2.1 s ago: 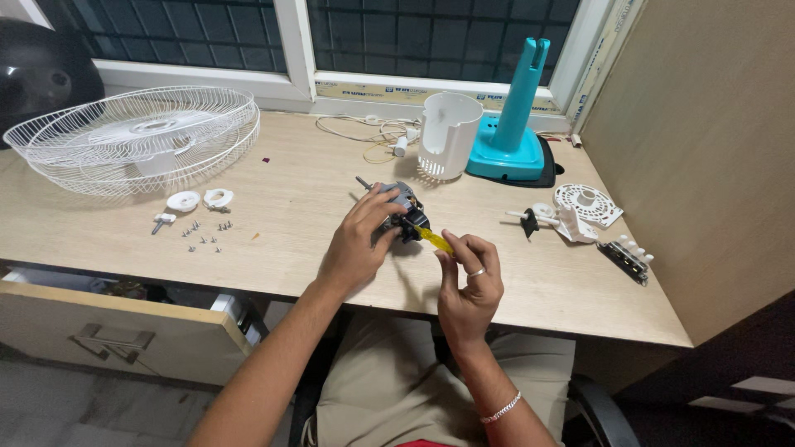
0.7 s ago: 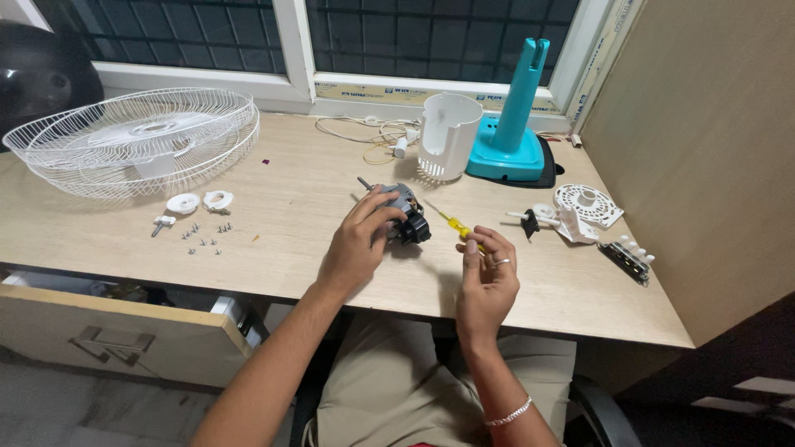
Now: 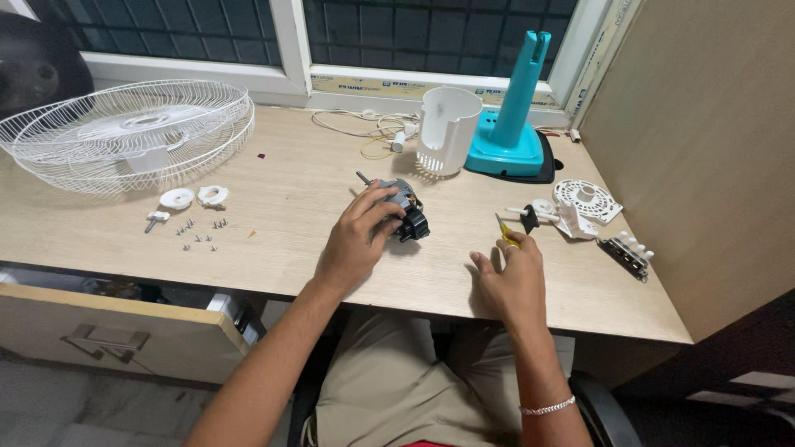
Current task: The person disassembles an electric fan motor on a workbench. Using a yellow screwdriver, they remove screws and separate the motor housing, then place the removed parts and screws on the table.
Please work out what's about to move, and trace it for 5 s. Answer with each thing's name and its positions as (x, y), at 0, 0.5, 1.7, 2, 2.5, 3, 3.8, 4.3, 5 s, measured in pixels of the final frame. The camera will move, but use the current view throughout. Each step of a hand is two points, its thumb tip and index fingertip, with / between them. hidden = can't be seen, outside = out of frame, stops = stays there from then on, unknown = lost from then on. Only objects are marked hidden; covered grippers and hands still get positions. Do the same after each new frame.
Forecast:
yellow screwdriver: (507, 233) (510, 234) (536, 250) stops
left hand: (399, 225)/(402, 215) (397, 225)/(398, 218) (393, 224)/(395, 217) (391, 225)/(393, 221) (392, 226)/(397, 217) (391, 225)/(394, 219) (395, 225)/(400, 218) (400, 222)/(397, 221) (423, 244)/(419, 232)
right hand: (475, 255)/(500, 243) (469, 257)/(495, 246) (425, 254)/(427, 223) (424, 256)/(425, 224) (423, 255)/(426, 224) (422, 256)/(424, 225) (419, 259)/(422, 228) (426, 250)/(428, 233) (432, 244)/(428, 248)

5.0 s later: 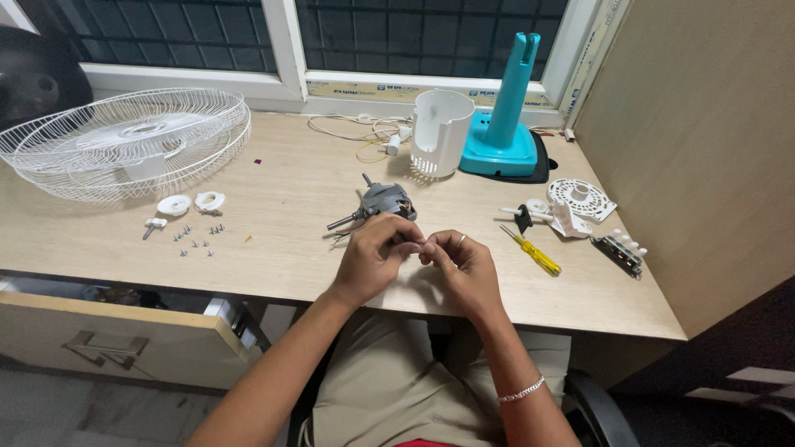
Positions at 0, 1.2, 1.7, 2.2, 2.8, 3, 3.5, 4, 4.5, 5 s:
yellow screwdriver: (530, 251) (530, 251) (530, 251) (530, 251) (530, 251) (530, 251) (530, 251) (521, 245) (488, 231) (418, 216)
small metal screw: (422, 243) hidden hidden hidden hidden (224, 236) stops
left hand: (417, 246)/(413, 235) (274, 179)/(269, 163) (205, 226)/(203, 219) (220, 230)/(218, 226) (235, 206)/(241, 202) (288, 187)/(291, 189) (411, 235)/(382, 203) (418, 251)/(365, 225) (401, 230)/(364, 221) (345, 164)/(365, 202)
right hand: (426, 246)/(423, 250) (325, 196)/(313, 195) (253, 246)/(236, 232) (250, 243)/(238, 231) (247, 244)/(243, 236) (270, 244)/(276, 237) (436, 226)/(436, 220) (502, 246)/(505, 239) (477, 241)/(473, 225) (378, 212)/(399, 187)

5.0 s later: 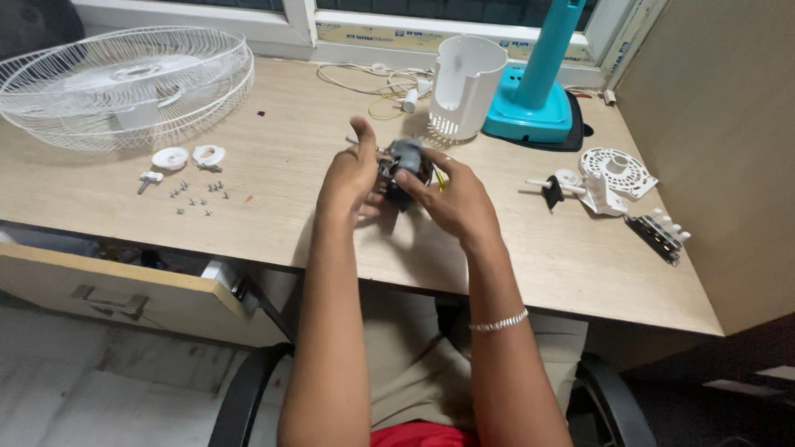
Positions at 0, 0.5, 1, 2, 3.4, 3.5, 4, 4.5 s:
yellow screwdriver: (440, 183) hidden hidden (484, 200) (437, 216) (437, 215) (432, 213) (430, 208)
left hand: (361, 117)/(383, 163) (394, 129)/(405, 160) (354, 143)/(375, 144) (385, 178)/(374, 164) (395, 177)/(406, 163) (388, 174)/(405, 162) (381, 178)/(408, 165) (371, 175)/(406, 165)
right hand: (397, 176)/(423, 148) (411, 166)/(409, 159) (417, 162)/(420, 155) (471, 205)/(491, 173) (431, 218)/(437, 207) (431, 217)/(437, 206) (433, 214)/(434, 207) (429, 207)/(434, 207)

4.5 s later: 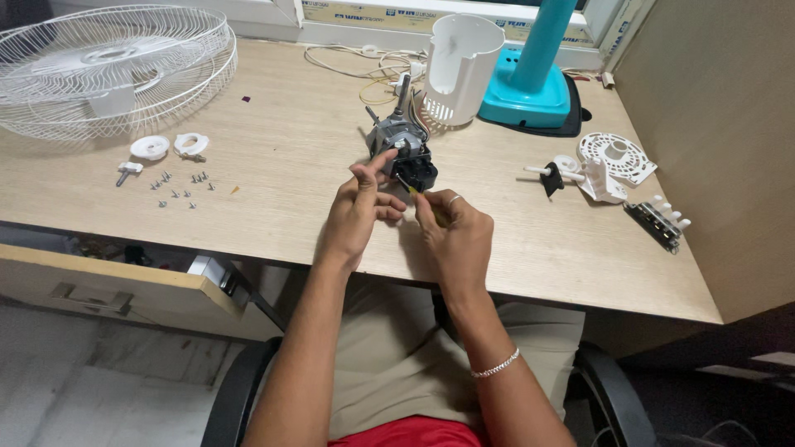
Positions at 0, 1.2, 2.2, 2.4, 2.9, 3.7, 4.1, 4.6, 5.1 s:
yellow screwdriver: (419, 197) (425, 203) (424, 198) (424, 199) stops
right hand: (418, 196)/(423, 197) (416, 203)/(419, 196) (432, 187)/(438, 193) (433, 195)/(437, 201) (429, 208)/(428, 197) (428, 197)/(431, 198) (426, 201)/(430, 196) (422, 206)/(430, 195) (418, 206)/(426, 191)

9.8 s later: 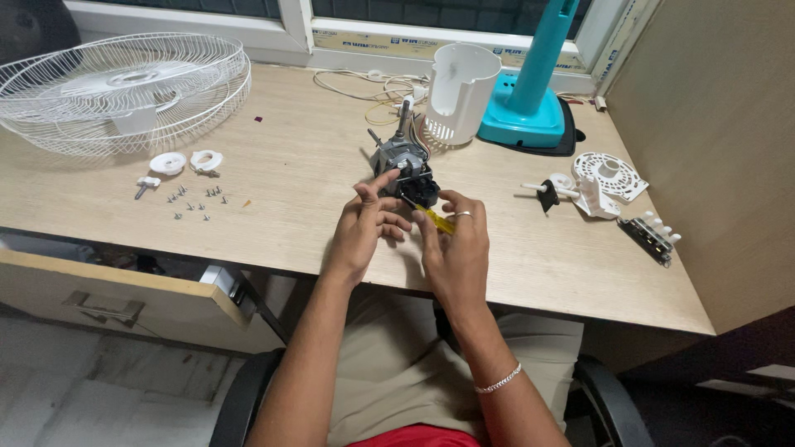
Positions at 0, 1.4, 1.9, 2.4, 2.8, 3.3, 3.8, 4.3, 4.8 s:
left hand: (361, 184)/(395, 173) (391, 190)/(409, 174) (380, 189)/(408, 179) (390, 190)/(407, 176) (390, 190)/(409, 176) stops
right hand: (421, 214)/(439, 196) (426, 211)/(433, 206) (430, 214)/(434, 208) (427, 217)/(430, 211) (425, 216)/(430, 212) (428, 219)/(437, 208) (420, 215)/(434, 213) (428, 222)/(436, 206) (428, 216)/(439, 198)

